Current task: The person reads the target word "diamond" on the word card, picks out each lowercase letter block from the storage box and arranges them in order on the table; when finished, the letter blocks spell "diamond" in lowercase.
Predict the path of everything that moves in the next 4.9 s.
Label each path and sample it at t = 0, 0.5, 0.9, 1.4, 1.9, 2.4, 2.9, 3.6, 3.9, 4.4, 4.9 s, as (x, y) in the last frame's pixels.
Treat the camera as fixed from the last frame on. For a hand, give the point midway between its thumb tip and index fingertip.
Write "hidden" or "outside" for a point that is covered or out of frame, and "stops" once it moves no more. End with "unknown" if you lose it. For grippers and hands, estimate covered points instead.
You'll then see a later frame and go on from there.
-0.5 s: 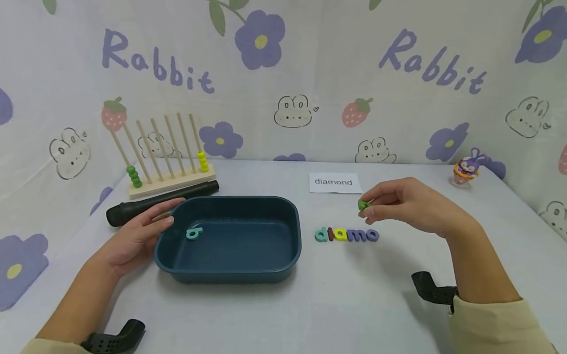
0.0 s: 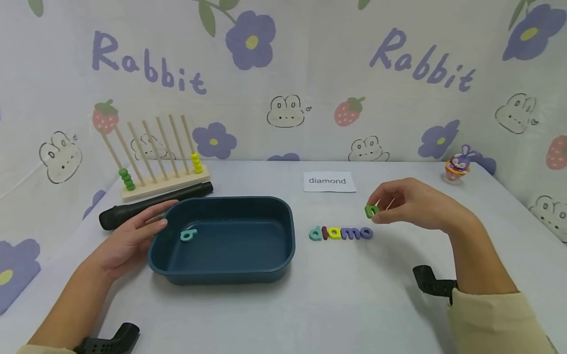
green letter n block: (372, 210) (381, 218) (381, 228) (379, 232) stops
right hand: (367, 211) (375, 217) (377, 225) (374, 229) (374, 229) (376, 224) (357, 199) (293, 191) (271, 192) (237, 189) (218, 200)

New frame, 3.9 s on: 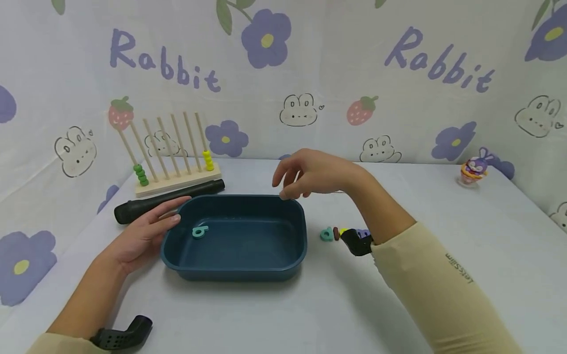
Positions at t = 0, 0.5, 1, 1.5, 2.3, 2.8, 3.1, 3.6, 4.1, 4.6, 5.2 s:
teal letter d block: (199, 231) (199, 231) (199, 231) (199, 231) (199, 231) (203, 234) (209, 236) (214, 227) (210, 217) (211, 209) (223, 195)
right hand: (284, 191) (250, 188) (230, 198) (219, 209) (213, 220) (216, 231) (220, 232) (225, 224) (222, 214) (222, 206) (233, 194)

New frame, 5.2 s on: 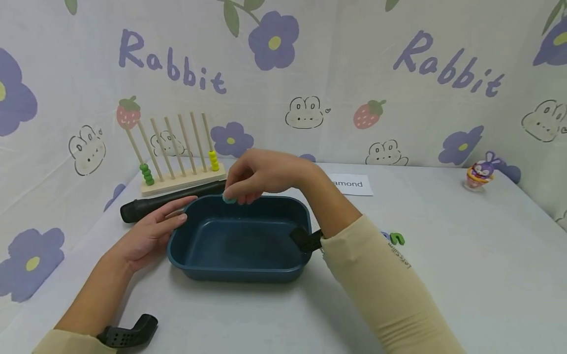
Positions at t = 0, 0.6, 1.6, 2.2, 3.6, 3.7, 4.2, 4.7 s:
teal letter d block: (229, 199) (249, 183) (296, 194) (322, 192) (364, 198) (367, 197) (381, 197) (395, 211)
right hand: (239, 197) (258, 184) (304, 191) (324, 189) (362, 193) (365, 193) (376, 198) (388, 211)

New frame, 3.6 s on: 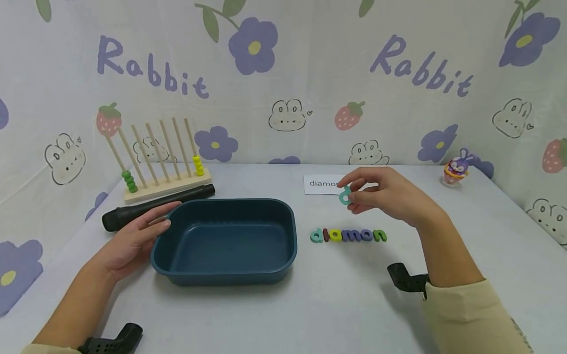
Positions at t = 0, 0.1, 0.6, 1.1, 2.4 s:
teal letter d block: (346, 197) (348, 195) (361, 195) (375, 208) (393, 232)
right hand: (344, 192) (346, 191) (358, 196) (370, 208) (388, 231)

